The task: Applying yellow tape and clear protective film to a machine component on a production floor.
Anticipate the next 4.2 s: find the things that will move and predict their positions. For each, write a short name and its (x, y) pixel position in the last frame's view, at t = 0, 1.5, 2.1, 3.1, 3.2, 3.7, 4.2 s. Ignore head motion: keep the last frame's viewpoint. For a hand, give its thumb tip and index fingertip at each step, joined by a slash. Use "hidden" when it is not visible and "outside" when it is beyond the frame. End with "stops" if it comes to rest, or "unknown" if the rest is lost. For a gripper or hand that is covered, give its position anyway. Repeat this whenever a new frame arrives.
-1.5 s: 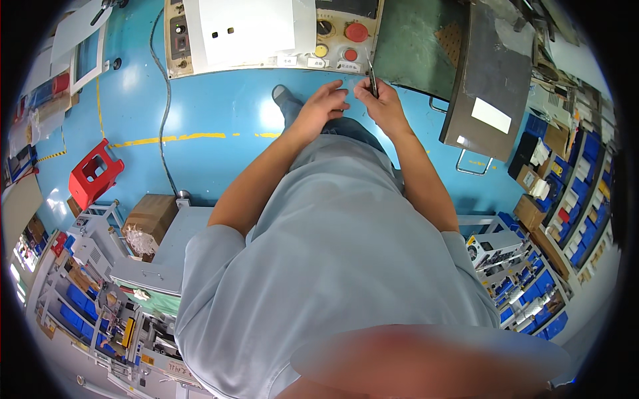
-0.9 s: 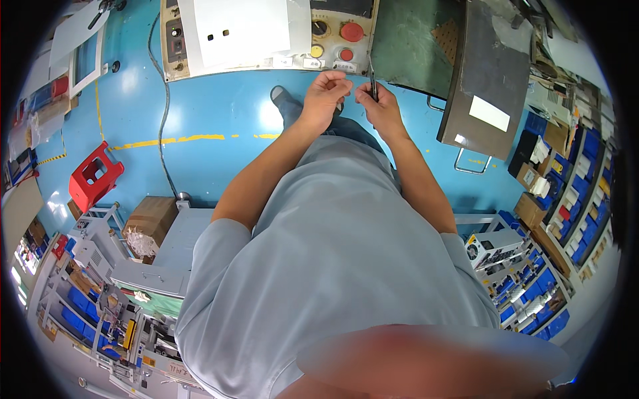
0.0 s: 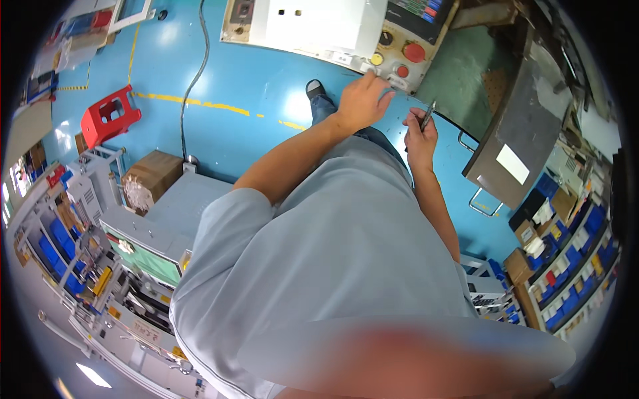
dark-handled craft knife: (427, 117) (357, 82) (367, 92) (355, 69) (339, 55) (379, 74) (500, 173)
translucent tape strip: hidden hidden hidden hidden hidden (351, 80) (489, 150)
left hand: (390, 93)/(385, 86) (319, 68)/(322, 67) (324, 65)/(318, 49) (317, 80)/(305, 87) (321, 82)/(310, 85) (346, 91)/(330, 84) (490, 136)/(483, 123)
right hand: (410, 115)/(410, 110) (356, 92)/(356, 88) (366, 101)/(365, 98) (333, 83)/(333, 67) (323, 73)/(320, 56) (361, 94)/(359, 80) (491, 164)/(494, 165)

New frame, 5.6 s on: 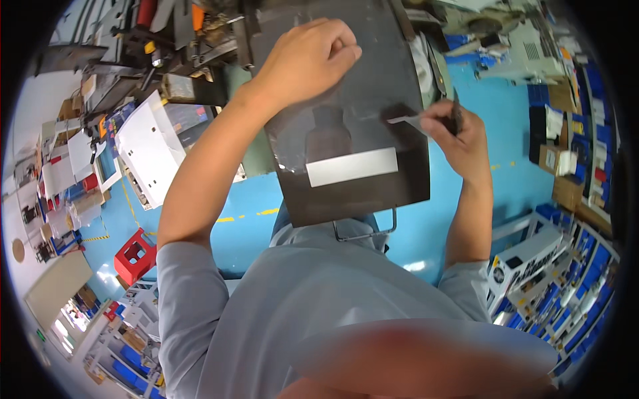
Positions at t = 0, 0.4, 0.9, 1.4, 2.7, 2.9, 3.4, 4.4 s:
dark-handled craft knife: (456, 114) (509, 125) (528, 113) (462, 82) (405, 98) (329, 103) (345, 82) (354, 72)
translucent tape strip: (407, 121) (462, 122) (445, 113) (421, 102) (399, 137) (348, 145) (341, 139) (339, 126)
clear film sheet with white strip: (351, 167) (368, 157) (353, 166) (339, 170) (250, 198) (255, 173) (221, 172) (221, 172)
left hand: (356, 53)/(345, 43) (370, 5)/outside (418, 8)/(396, 24) (323, 139)/(319, 132) (199, 204)/(195, 200) (215, 191)/(212, 178) (328, 144)/(301, 105) (313, 107)/(323, 91)
right hand: (425, 120)/(427, 118) (484, 120)/(481, 116) (507, 109)/(505, 106) (432, 94)/(433, 93) (393, 125)/(393, 120) (329, 139)/(330, 133) (335, 113)/(337, 113) (356, 108)/(353, 107)

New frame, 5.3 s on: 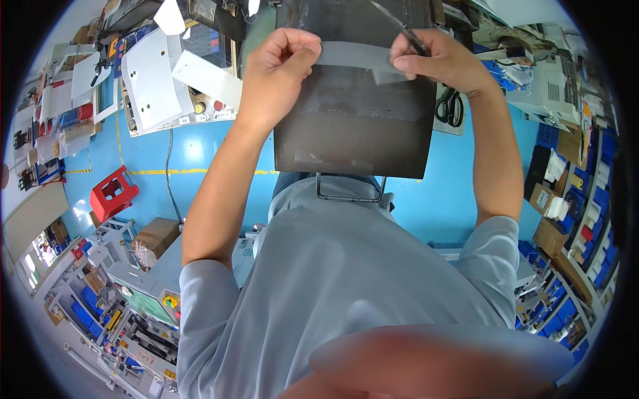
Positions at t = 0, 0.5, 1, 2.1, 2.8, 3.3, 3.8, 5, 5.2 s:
dark-handled craft knife: (410, 37) (431, 52) (436, 57) (435, 58) (435, 54) (441, 53) (409, 35) (373, 101) (363, 96)
translucent tape strip: (359, 56) (367, 62) (374, 66) (367, 65) (367, 65) (377, 65) (387, 60) (350, 61) (353, 59)
left hand: (317, 45)/(319, 45) (311, 56)/(305, 40) (319, 58)/(314, 43) (303, 57)/(299, 49) (330, 105)/(331, 92) (339, 114)/(335, 102) (391, 76)/(376, 51) (360, 31)/(339, 46) (364, 30)/(342, 44)
right hand: (399, 66)/(401, 65) (416, 72)/(424, 73) (418, 72)/(424, 75) (416, 71)/(419, 72) (420, 69)/(423, 68) (428, 71)/(426, 61) (404, 60)/(404, 39) (384, 126)/(390, 107) (377, 119)/(381, 99)

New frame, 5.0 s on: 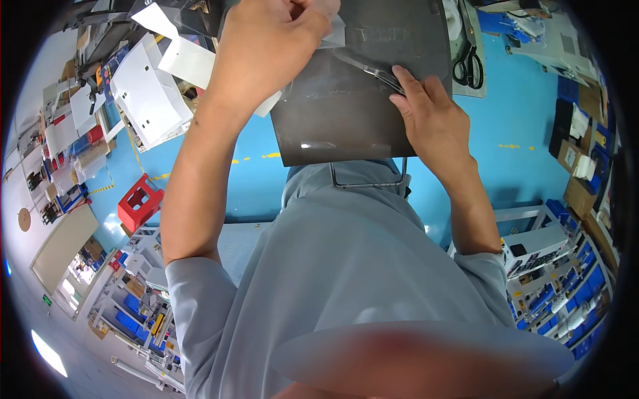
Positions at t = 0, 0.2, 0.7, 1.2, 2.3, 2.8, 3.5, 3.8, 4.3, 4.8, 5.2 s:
dark-handled craft knife: (377, 74) (365, 69) (375, 65) (358, 91) (343, 128) (370, 66) (371, 58) (377, 64) (441, 60) (415, 18) (331, 36)
translucent tape strip: (334, 35) (337, 32) (334, 27) (331, 26) (325, 18) (327, 18) (333, 16) (331, 17) (331, 23) (328, 28) (331, 15)
left hand: outside/(317, 20) outside/(319, 17) outside/(315, 17) outside/(314, 12) outside/(300, 12) outside/(298, 10) outside/(311, 14) outside/(307, 18) outside/(306, 11) outside/(296, 3) outside/(303, 4)
right hand: (395, 100)/(399, 78) (385, 94)/(386, 70) (393, 90)/(393, 66) (386, 107)/(384, 86) (370, 123)/(368, 109) (391, 89)/(390, 63) (388, 80)/(387, 56) (399, 90)/(399, 67) (417, 66)/(423, 49) (371, 35)/(381, 16) (310, 41)/outside

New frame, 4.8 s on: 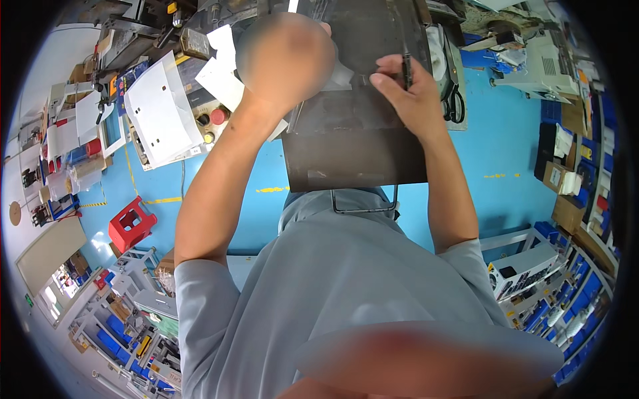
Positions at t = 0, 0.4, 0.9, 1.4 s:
dark-handled craft knife: (406, 66) (341, 82) (356, 84) (440, 44)
translucent tape strip: (339, 75) (343, 64) (347, 50) (389, 53)
left hand: (327, 30)/(315, 51) (334, 28)/(321, 53) (337, 32)/(323, 61) (346, 65)/(334, 56)
right hand: (371, 81)/(380, 64) (323, 84)/(349, 41) (352, 60)/(358, 55) (416, 41)/(419, 33)

